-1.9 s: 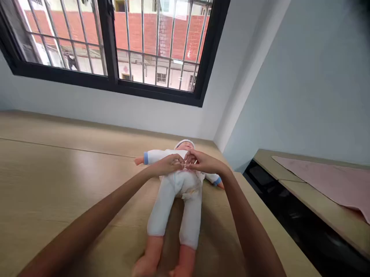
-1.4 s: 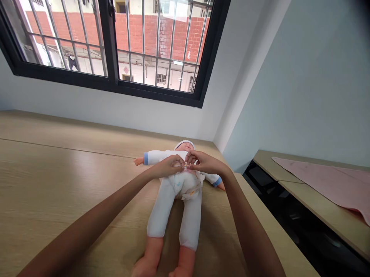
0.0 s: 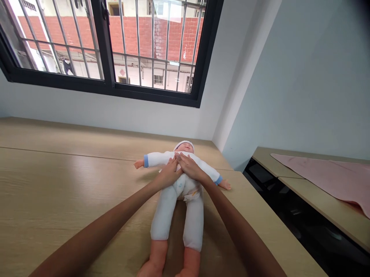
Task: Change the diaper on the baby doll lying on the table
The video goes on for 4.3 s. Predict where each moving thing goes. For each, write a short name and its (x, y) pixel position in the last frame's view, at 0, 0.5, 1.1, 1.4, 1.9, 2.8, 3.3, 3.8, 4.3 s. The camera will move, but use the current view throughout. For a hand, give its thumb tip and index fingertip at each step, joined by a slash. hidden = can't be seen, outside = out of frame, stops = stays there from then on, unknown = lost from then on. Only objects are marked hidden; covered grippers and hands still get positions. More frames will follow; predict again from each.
right hand: (176, 156)/(172, 156) (188, 160)/(186, 155) (215, 171)/(212, 163) (221, 184)/(220, 181) (214, 181)/(215, 179) (219, 174)/(216, 172) (223, 174)/(220, 173) (225, 173)/(221, 171) (222, 177)/(218, 173)

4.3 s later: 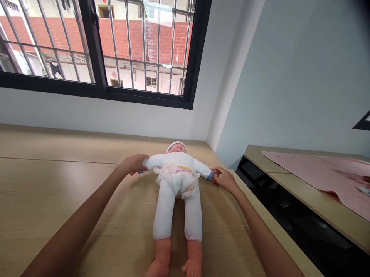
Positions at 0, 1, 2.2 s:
left hand: (146, 170)/(147, 165) (152, 160)/(143, 163) (152, 165)/(146, 165)

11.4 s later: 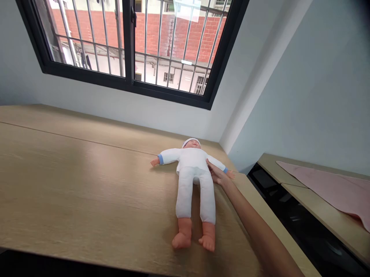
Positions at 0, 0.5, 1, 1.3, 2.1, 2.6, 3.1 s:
white diaper with colorful print: hidden (227, 263) (226, 268) (220, 262) (224, 255) (266, 239) (260, 204)

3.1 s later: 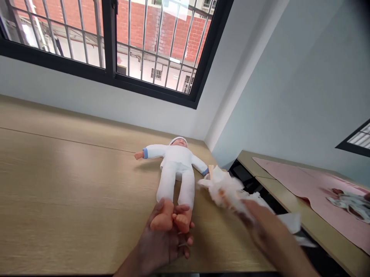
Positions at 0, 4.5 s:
white diaper with colorful print: (234, 196) (178, 206)
left hand: (165, 200)/(186, 211) (176, 183)/(170, 170)

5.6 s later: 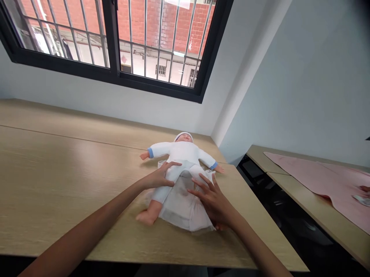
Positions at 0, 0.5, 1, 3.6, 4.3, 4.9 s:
white diaper with colorful print: (183, 202) (190, 187) (195, 180) (187, 165) stops
left hand: (171, 185)/(181, 165) (175, 186)/(182, 168) (177, 182)/(187, 178) (173, 154)/(171, 160) (172, 160)/(169, 162) (178, 157)/(178, 149)
right hand: (202, 198)/(188, 191) (204, 188)/(197, 183) (209, 181)/(204, 179) (199, 158)/(199, 157) stops

